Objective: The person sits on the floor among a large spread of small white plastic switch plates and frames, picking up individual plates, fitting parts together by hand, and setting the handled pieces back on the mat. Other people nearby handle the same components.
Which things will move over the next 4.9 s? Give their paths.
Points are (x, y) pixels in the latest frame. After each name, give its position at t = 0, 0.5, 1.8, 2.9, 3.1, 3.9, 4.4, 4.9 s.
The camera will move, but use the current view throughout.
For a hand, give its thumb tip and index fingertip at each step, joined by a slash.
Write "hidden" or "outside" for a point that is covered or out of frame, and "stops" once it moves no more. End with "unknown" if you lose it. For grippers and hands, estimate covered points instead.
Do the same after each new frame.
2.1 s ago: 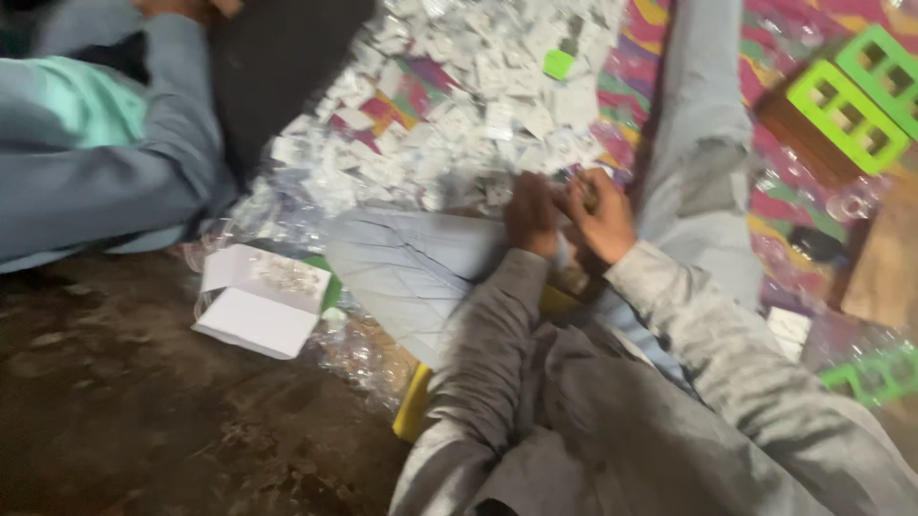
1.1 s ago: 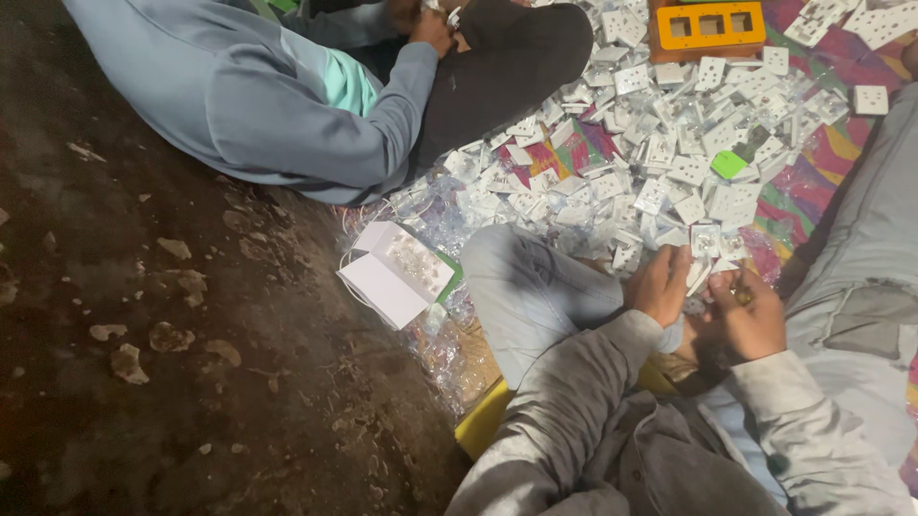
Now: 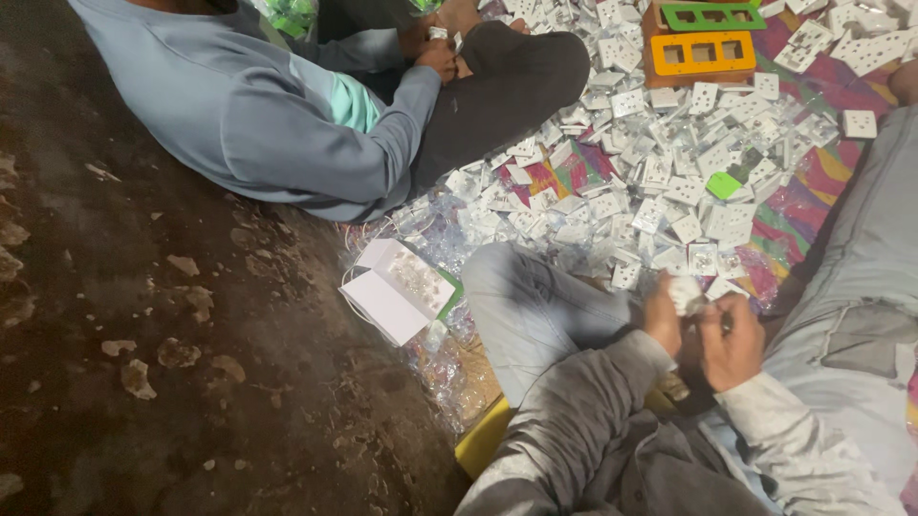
white socket plate: (684, 294) (673, 285) (668, 289) (687, 277) (691, 296) (718, 304) (704, 278) (668, 261)
small screwdriver: (723, 321) (762, 321) (758, 310) hidden hidden hidden hidden hidden
left hand: (659, 256)/(692, 268) (648, 254)/(684, 266) (654, 272)/(679, 274) (690, 289)/(688, 251) (685, 301)/(694, 256) (704, 298)/(713, 254) (723, 291)/(691, 255) (707, 251)/(720, 244)
right hand: (708, 306)/(715, 310) (734, 298)/(744, 310) (726, 300)/(728, 301) (745, 299)/(751, 274) (716, 304)/(724, 285) (720, 309)/(733, 302) (456, 297)/(443, 278) (673, 267)/(664, 255)

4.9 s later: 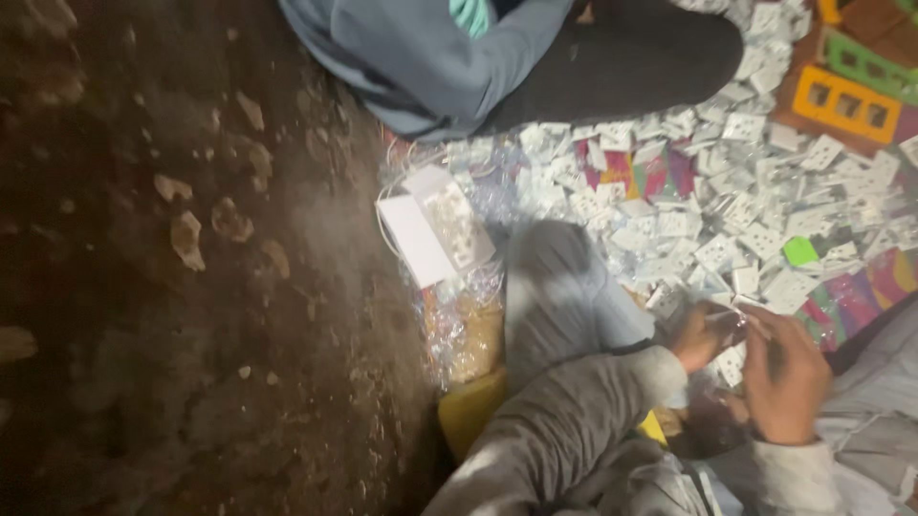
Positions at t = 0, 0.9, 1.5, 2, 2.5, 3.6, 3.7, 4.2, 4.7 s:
small screwdriver: hidden hidden hidden hidden (718, 364) (721, 373) (716, 375) (740, 380) hidden
left hand: (764, 314)/(776, 312) (684, 291)/(694, 304) (676, 293)/(684, 311) (705, 331)/(702, 315) (714, 312)/(696, 314) (691, 305)/(691, 314) (691, 307)/(690, 318) (692, 309)/(691, 318) (678, 301)/(673, 312)
right hand: (752, 325)/(747, 310) outside (732, 368)/(746, 359) (743, 357)/(752, 347) (702, 354)/(703, 345) (718, 390)/(721, 371) (714, 390)/(717, 374) (730, 370)/(739, 370) (705, 364)/(716, 365)

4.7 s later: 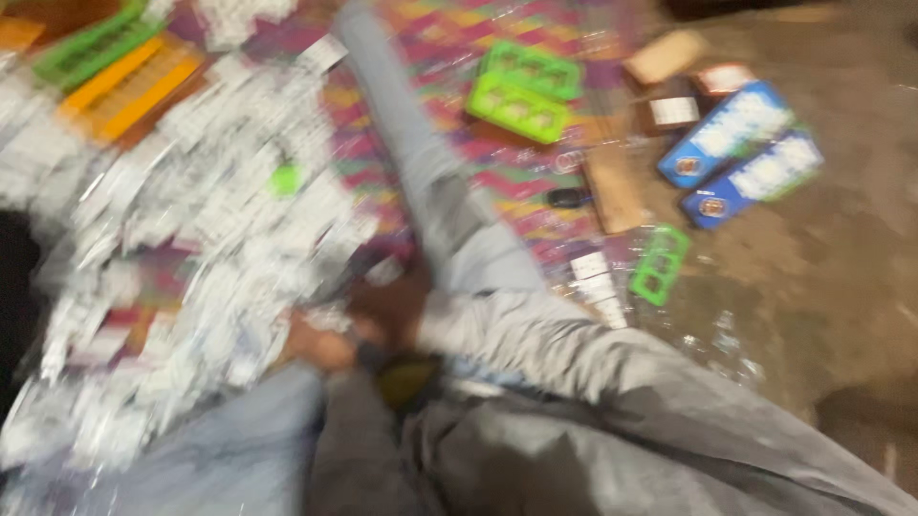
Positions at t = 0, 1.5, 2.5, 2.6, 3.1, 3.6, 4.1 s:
left hand: (296, 303)/(315, 298) (282, 308)/(325, 312) (292, 293)/(329, 285) (293, 291)/(330, 285) (293, 291)/(330, 285) (291, 294)/(330, 289) (290, 295)/(322, 287)
right hand: (347, 318)/(350, 308) (351, 319)/(367, 319) (350, 309)/(350, 291) stops

